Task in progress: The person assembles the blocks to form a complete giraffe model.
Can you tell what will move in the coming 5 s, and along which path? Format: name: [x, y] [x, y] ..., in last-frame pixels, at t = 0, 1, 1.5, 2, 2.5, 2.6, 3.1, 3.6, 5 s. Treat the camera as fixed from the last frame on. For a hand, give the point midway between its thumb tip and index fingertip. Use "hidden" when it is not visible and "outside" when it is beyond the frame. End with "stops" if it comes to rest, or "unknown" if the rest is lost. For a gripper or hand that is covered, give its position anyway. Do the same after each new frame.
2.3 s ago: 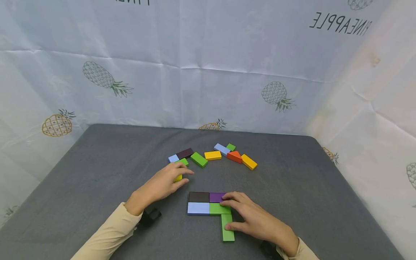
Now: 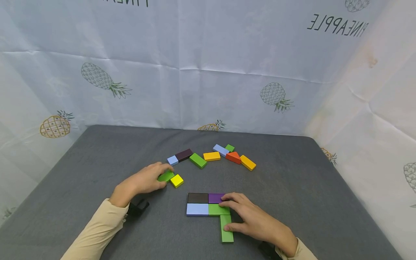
green rectangular block: [166, 177] [170, 188] [180, 196] [187, 208] [186, 223] [186, 224] [185, 229] [182, 232] [190, 228]
left hand: [168, 181] [173, 193] [182, 201] [188, 215] [188, 230] [188, 232] [186, 238] [181, 238] [191, 237]

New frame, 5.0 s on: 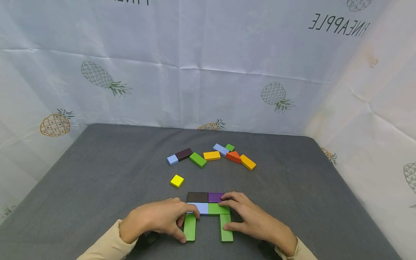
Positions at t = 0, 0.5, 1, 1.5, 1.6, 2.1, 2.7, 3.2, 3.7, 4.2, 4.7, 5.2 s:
yellow square block: [177, 181] [177, 181] [177, 181] [177, 181] [177, 181] [177, 181] [179, 183] [176, 191] [176, 197] [177, 201] [175, 203] [182, 211]
left hand: [191, 236] [188, 220] [190, 236] [191, 227] [190, 218] [181, 193] [178, 194] [177, 196] [175, 201] [176, 204] [176, 207] [184, 216]

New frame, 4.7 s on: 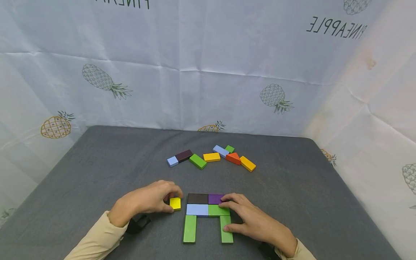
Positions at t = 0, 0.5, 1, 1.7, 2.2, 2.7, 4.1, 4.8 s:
yellow square block: [175, 204] [182, 211] [188, 222] [190, 244] [189, 250] stops
left hand: [176, 208] [184, 217] [189, 229] [191, 251] [189, 258] [189, 259] outside [194, 252]

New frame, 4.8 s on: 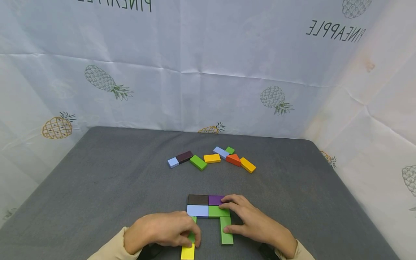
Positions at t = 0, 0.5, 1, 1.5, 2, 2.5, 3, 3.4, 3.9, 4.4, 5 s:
light blue square block: [173, 162] [173, 162] [173, 162] [173, 162] [173, 162] [173, 162] [174, 162] [173, 162] [174, 166] [176, 171] [178, 174]
left hand: [194, 252] [194, 252] [194, 252] [194, 225] [189, 192] [183, 174] [177, 167] [174, 166] [175, 169] [175, 173] [179, 176]

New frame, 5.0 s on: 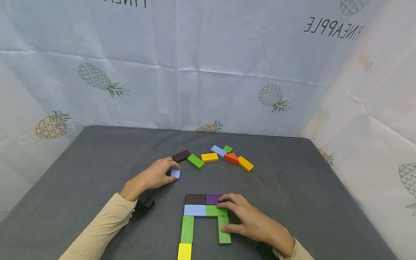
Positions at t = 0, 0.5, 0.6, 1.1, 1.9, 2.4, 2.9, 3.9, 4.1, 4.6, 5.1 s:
light blue square block: [175, 173] [181, 175] [182, 176] [190, 182] [203, 198] [209, 213] [215, 232] [217, 256] [218, 256] [217, 256] [221, 253]
left hand: [176, 175] [181, 178] [183, 179] [192, 185] [204, 202] [212, 218] [219, 239] outside outside outside outside

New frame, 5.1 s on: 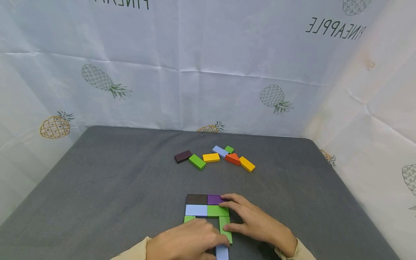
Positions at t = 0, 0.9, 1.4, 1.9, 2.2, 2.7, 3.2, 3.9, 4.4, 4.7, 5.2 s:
left hand: outside outside outside outside [226, 253] [204, 228] [200, 228] [198, 229] stops

